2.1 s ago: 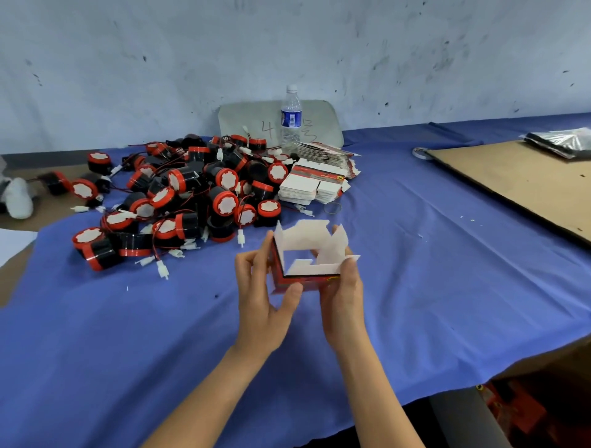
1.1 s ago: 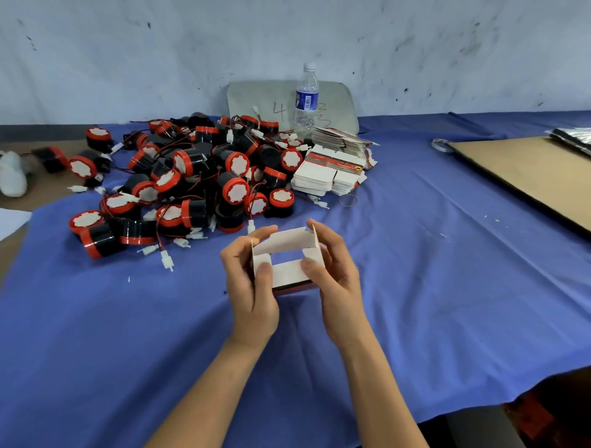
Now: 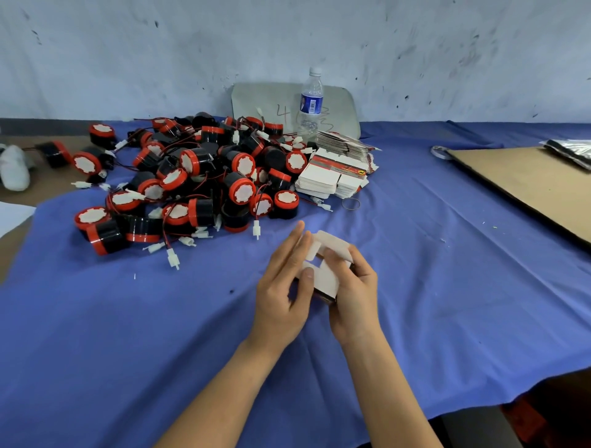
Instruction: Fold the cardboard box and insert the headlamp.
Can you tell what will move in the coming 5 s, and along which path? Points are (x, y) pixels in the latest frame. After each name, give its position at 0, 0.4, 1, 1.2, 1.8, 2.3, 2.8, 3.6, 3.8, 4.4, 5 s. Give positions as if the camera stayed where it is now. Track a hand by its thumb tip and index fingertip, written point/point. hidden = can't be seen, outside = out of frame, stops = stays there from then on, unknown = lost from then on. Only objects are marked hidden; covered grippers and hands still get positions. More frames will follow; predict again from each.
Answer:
red and white cardboard box: (325, 264) (310, 263) (304, 261) (306, 261) (324, 267) (329, 260) (326, 251) (339, 278) (339, 278) (339, 278) (333, 275)
black and red headlamp: (200, 212) (200, 212) (200, 212) (200, 212) (200, 212) (200, 212) (200, 212) (261, 202) (309, 234) (328, 233) (330, 263)
left hand: (305, 264)/(305, 232) (325, 278)/(305, 248) (329, 289)/(268, 218) (329, 288)/(274, 216) (337, 297)/(291, 222) (340, 291)/(295, 222) (269, 271)/(262, 225) (242, 189)/(243, 187) (325, 234)/(297, 213) (338, 227)/(326, 222) (330, 237)/(306, 248)
right hand: (319, 251)/(315, 241) (320, 252)/(310, 252) (302, 252)/(300, 236) (304, 250)/(300, 236) (323, 263)/(302, 237) (328, 252)/(306, 223) (326, 273)/(288, 239) (328, 237)/(352, 181) (341, 235)/(341, 212) (379, 242)/(374, 246) (352, 244)/(351, 244)

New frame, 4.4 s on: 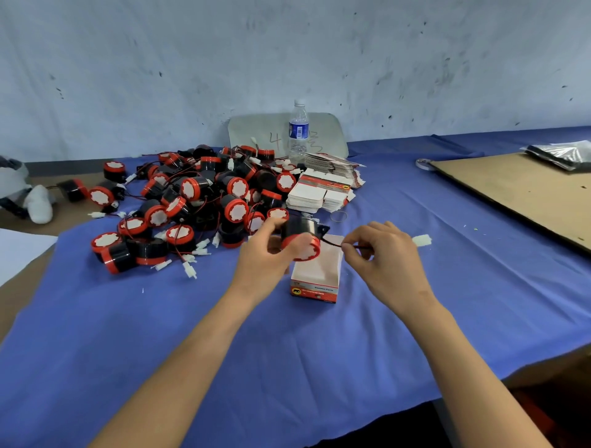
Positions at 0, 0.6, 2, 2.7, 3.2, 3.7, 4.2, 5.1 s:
red and white cardboard box: (316, 276) (317, 279) (316, 269) (315, 267) (315, 267) (311, 266) (316, 268) (321, 265)
black and red headlamp: (301, 237) (313, 268) hidden hidden (311, 271) (308, 272) hidden hidden
left hand: (310, 232)/(302, 229) (314, 245)/(295, 258) (308, 267)/(312, 262) (314, 273)/(323, 261) (320, 289)/(325, 267) (314, 293)/(316, 260) (314, 279)/(312, 265) (338, 282)/(332, 270)
right hand: (349, 243)/(345, 248) (332, 249)/(333, 250) (328, 261)/(319, 262) (343, 269)/(331, 267) (334, 259)/(327, 261) (327, 264)/(314, 262) (325, 269)/(320, 266) (344, 265)/(340, 253)

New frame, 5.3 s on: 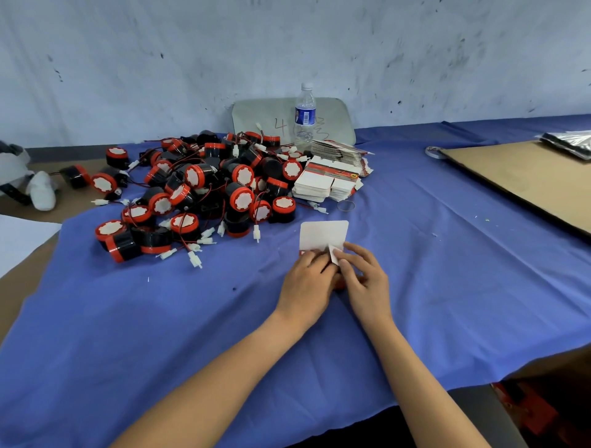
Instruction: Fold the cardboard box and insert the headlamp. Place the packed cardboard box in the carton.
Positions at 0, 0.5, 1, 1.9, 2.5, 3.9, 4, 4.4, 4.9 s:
red and white cardboard box: (328, 256) (330, 266) (328, 273) (318, 272) (317, 269) (397, 256) (446, 266) outside hidden
left hand: (335, 275)/(336, 264) (313, 278)/(329, 268) (312, 274)/(330, 268) (298, 266)/(302, 251) (308, 262)/(309, 240) (296, 270)/(311, 266) (297, 272)/(314, 269) (306, 276)/(322, 276) (297, 263)/(312, 263)
right hand: (342, 261)/(334, 250) (344, 252)/(340, 234) (317, 241)/(308, 239) (317, 268)/(311, 251) (319, 267)/(312, 252) (397, 265)/(409, 245) (443, 271)/(460, 255) outside (378, 199)/(376, 213)

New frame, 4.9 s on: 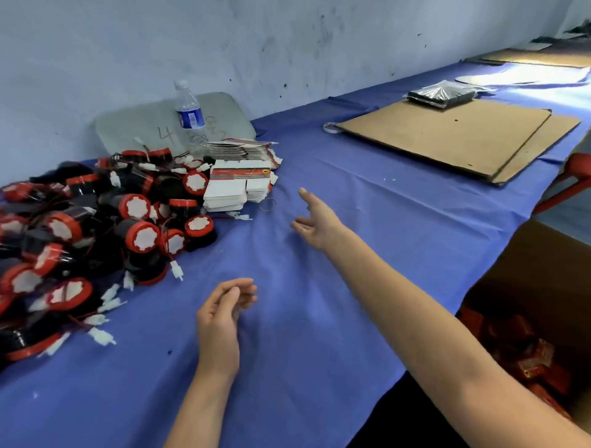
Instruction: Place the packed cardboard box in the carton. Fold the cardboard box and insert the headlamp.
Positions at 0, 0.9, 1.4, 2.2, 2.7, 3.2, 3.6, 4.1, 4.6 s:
stack of flat box blanks: (239, 184) (258, 177) (305, 240) (319, 252) (317, 252) (317, 253) (316, 252) (321, 251) (315, 243)
left hand: (233, 289)/(250, 285) (228, 287)/(243, 281) (229, 288)/(239, 271) (320, 227)/(321, 214) (347, 244)/(290, 210) (345, 244)/(285, 212) (344, 241)/(285, 211) (333, 228)/(292, 198) (303, 246)/(264, 246)
right hand: (295, 190)/(298, 204) (263, 189)/(266, 189) (334, 239)/(323, 241) (337, 215)/(345, 214) (319, 210)/(321, 209) (337, 186)/(342, 193) (360, 234)/(371, 223) (356, 201)/(350, 198) (321, 215)/(325, 206)

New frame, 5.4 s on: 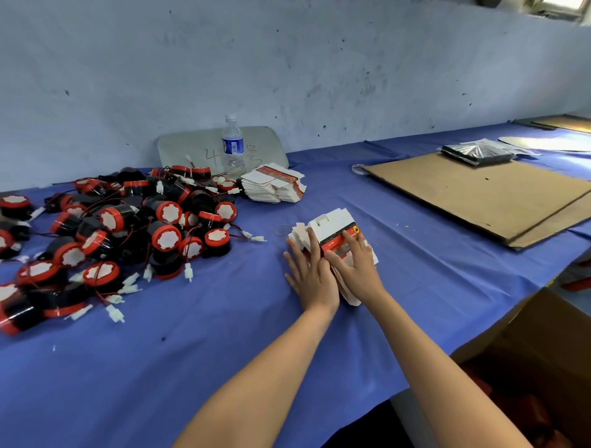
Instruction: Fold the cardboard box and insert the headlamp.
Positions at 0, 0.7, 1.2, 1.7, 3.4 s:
stack of flat box blanks: (332, 249) (332, 249) (317, 232) (345, 260) (345, 260)
red and white cardboard box: (340, 238) (383, 222) (362, 255) (289, 289) (271, 289)
left hand: (317, 260)/(305, 228) (366, 294)/(340, 239) (352, 285)/(322, 227) (258, 282)/(252, 258) (224, 262)/(239, 266)
right hand: (326, 252)/(344, 230) (395, 221)/(378, 221) (384, 256)/(378, 250) (307, 275)/(299, 266) (310, 260)/(281, 273)

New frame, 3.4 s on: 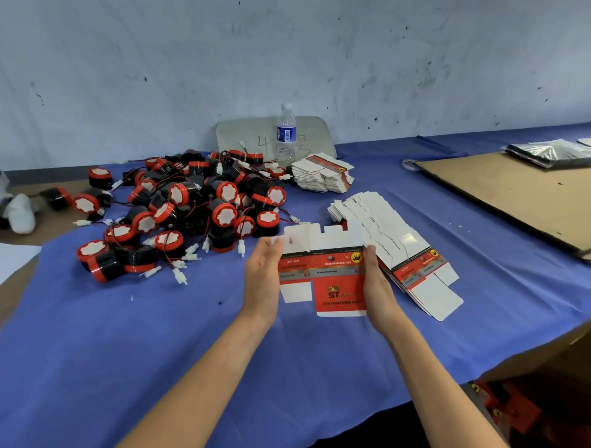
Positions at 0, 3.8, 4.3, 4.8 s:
red and white cardboard box: (323, 269) (297, 298) (300, 275) (293, 275)
right hand: (364, 246)/(332, 255) (297, 272)/(289, 252) (302, 264)/(292, 255) (305, 267)/(299, 245)

